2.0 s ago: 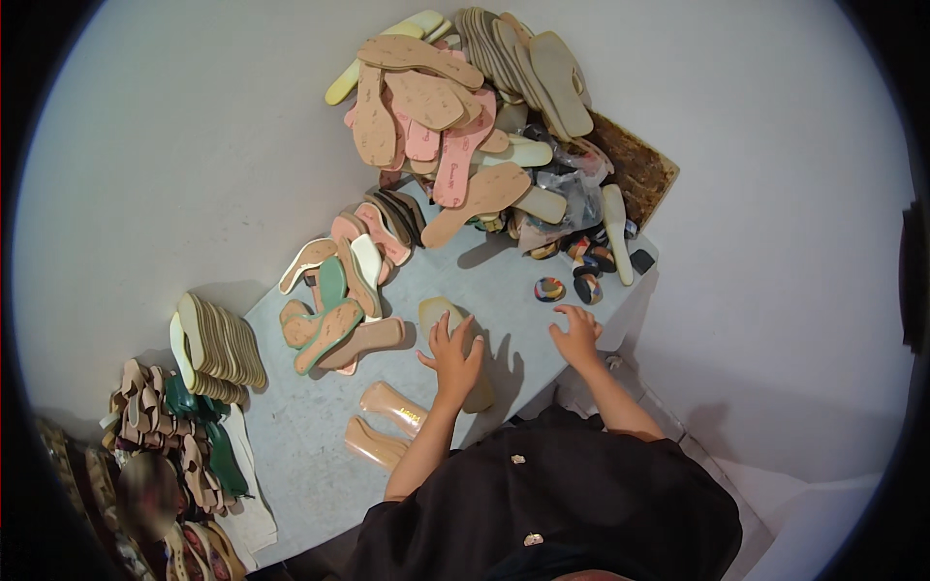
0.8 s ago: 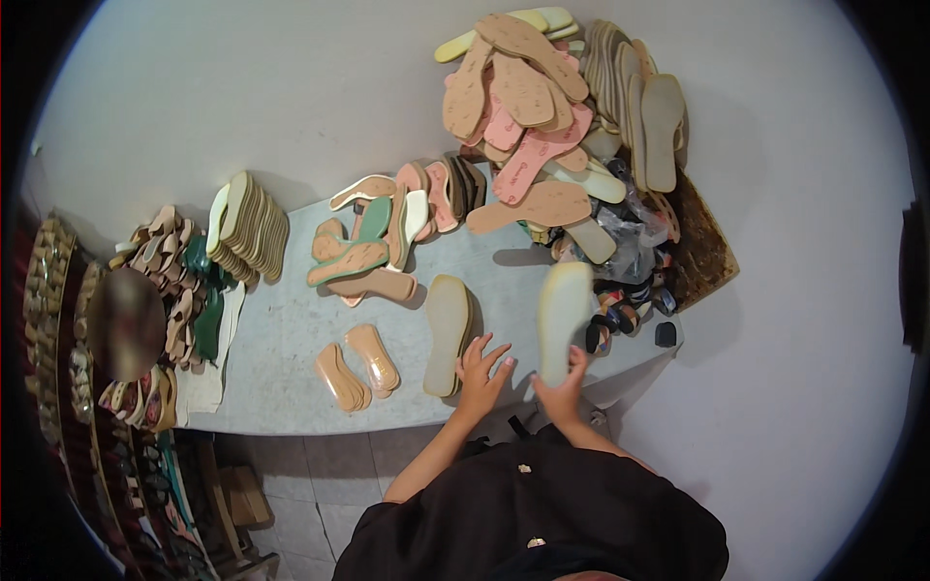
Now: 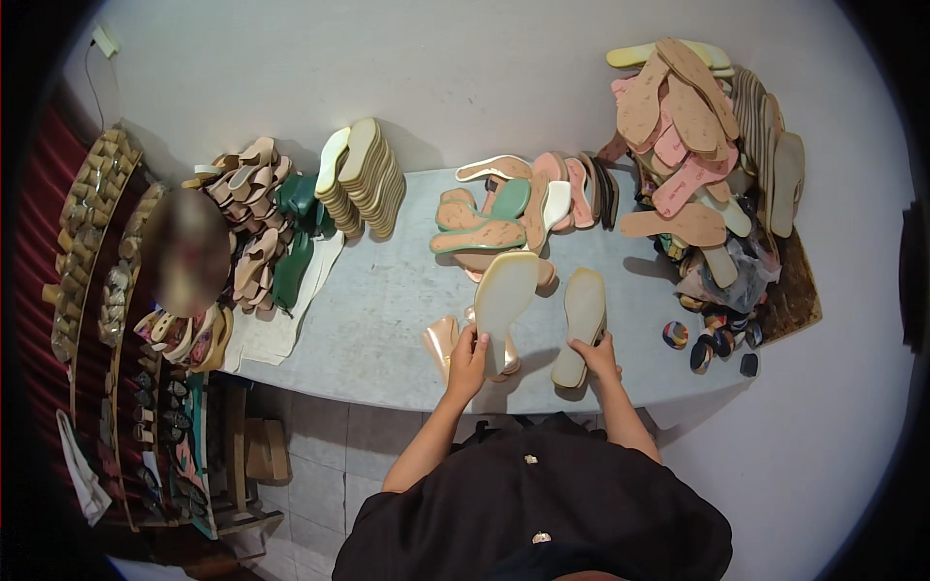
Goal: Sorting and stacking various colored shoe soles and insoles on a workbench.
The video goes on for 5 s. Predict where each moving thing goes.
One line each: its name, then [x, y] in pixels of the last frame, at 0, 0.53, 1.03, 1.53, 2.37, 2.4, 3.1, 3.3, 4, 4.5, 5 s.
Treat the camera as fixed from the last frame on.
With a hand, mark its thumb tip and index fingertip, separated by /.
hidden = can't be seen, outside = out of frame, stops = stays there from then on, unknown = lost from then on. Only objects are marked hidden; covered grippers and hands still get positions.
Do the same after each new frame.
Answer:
small stack of grey-beige soles: [580, 327] [567, 325] [542, 319] [384, 283] [382, 281] [381, 280] [380, 280] [379, 281] [378, 275] [374, 272] [371, 271]
white yellow-edged sole: [498, 308] [516, 305] [425, 302] [316, 298] [335, 155] [337, 155] [334, 155] [332, 156] stops
left hand: [483, 333]/[484, 326] [500, 328]/[503, 325] [425, 324]/[428, 326] [336, 325]/[324, 320] [348, 169]/[319, 158] [349, 168]/[321, 158] [348, 165]/[318, 160] [343, 158]/[318, 158] [374, 301]/[382, 296] [373, 295]/[381, 287] [350, 300]/[343, 283]
right hand: [571, 342]/[603, 327] [558, 344]/[590, 341] [534, 342]/[564, 329] [381, 296]/[412, 290] [382, 297]/[410, 280] [381, 296]/[409, 280] [381, 298]/[408, 282] [380, 298]/[408, 282] [388, 297]/[407, 286] [385, 290]/[402, 282] [422, 321]/[437, 307]

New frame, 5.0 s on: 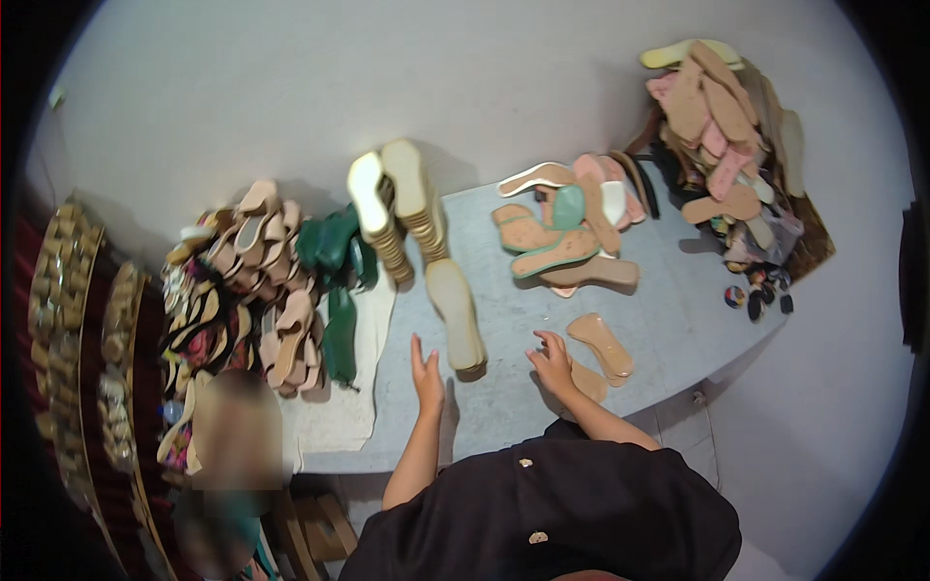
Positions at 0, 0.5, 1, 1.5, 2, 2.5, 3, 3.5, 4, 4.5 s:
cream sole with tan printed underside: [724, 205] [724, 205] [724, 205] [724, 205] [733, 213] [698, 275] [687, 290] stops
pale white sole with tan underside: [599, 216] [599, 216] [599, 216] [599, 216] [599, 216] [599, 216] [606, 217] [603, 202] [695, 269] [702, 280]
left hand: [436, 353]/[416, 336] [552, 330]/[535, 307] [664, 281]/[664, 253] [673, 239]/[675, 206] [698, 259]/[688, 230] [675, 329]/[670, 330] [628, 269]/[613, 253] [588, 242]/[581, 243] [673, 333]/[667, 320] [660, 337]/[654, 321]
right hand: [528, 353]/[535, 334] [640, 354]/[647, 338] [700, 318]/[704, 305] [688, 285]/[687, 276] [706, 284]/[700, 275] [689, 298]/[684, 290] [673, 325]/[673, 303] [669, 326]/[671, 304] [666, 310]/[684, 278] [670, 321]/[681, 290]

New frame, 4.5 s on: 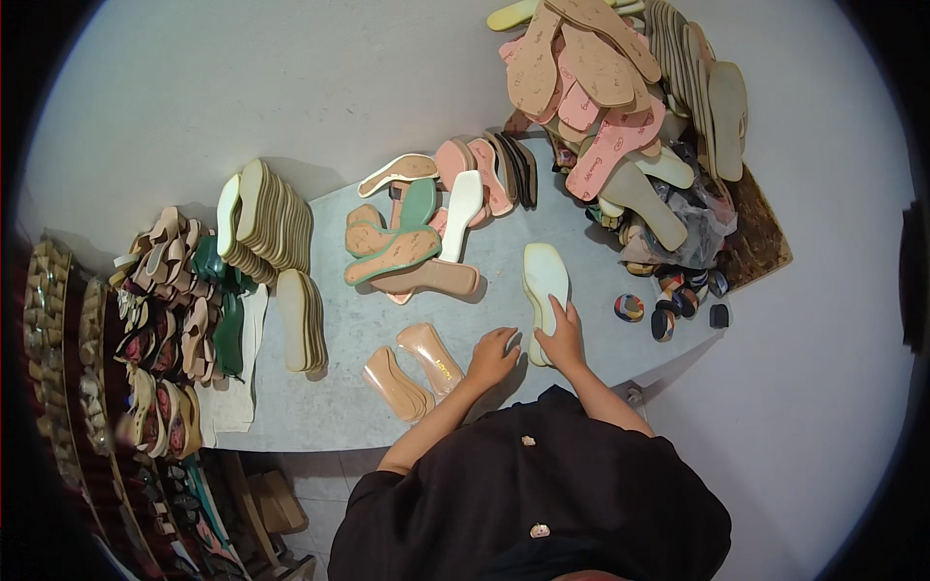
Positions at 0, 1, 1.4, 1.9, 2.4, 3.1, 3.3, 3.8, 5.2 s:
pale white sole with tan underside: [548, 295] [541, 296] [527, 297] [523, 304] [523, 304] [523, 304] [523, 304] [523, 304] hidden
grey sole with pink printed underside: [610, 148] [610, 148] [610, 148] [614, 146] [629, 181] [512, 298] [514, 299] [539, 289] [546, 306]
left hand: [519, 350]/[517, 330] [524, 348]/[522, 330] [518, 332]/[514, 306] [532, 320]/[526, 294] [530, 322]/[525, 294] [510, 314]/[505, 301] [512, 314]/[512, 302] [519, 321]/[511, 312] [543, 323]/[543, 310]
right hand: [539, 332]/[555, 295] [533, 330]/[555, 298] [529, 335]/[545, 302] [582, 200]/[618, 184] [580, 208]/[596, 202] [519, 344]/[533, 315] [521, 351]/[537, 314] [540, 333]/[551, 308] [641, 253]/[674, 223]

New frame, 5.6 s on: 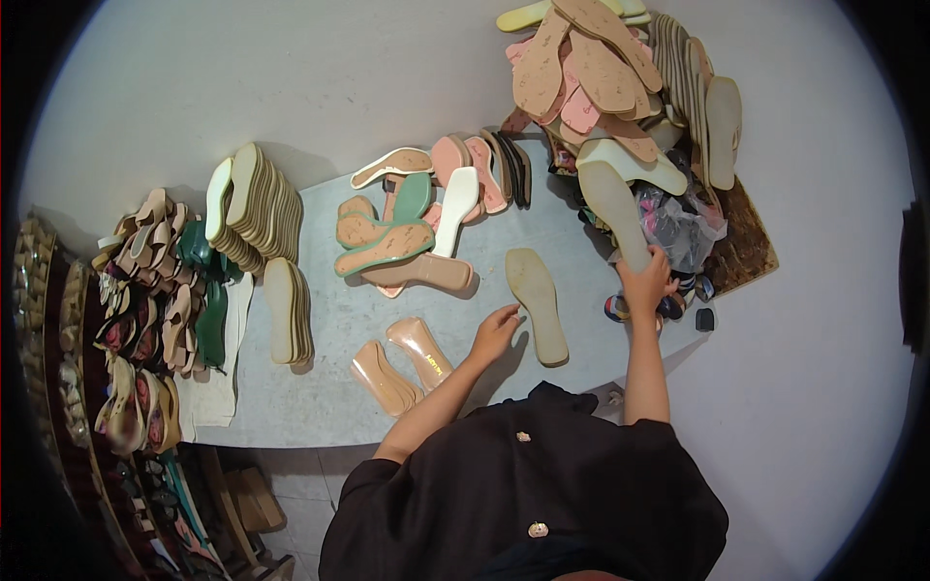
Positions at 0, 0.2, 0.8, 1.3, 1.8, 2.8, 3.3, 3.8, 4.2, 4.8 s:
grey-beige sole: [618, 212] [557, 263] [542, 302] [538, 300] [537, 296] [540, 305] [540, 305] hidden hidden hidden
white yellow-edged sole: [634, 166] [634, 166] [634, 166] [634, 166] [634, 166] [642, 168] [603, 239] [549, 300] stops
right hand: [624, 267]/[650, 248] [565, 314]/[590, 295] [544, 341]/[562, 323] [538, 345]/[557, 325] [536, 347]/[556, 326] [650, 205]/[664, 184] [596, 288]/[609, 275] [534, 334]/[558, 315] stops

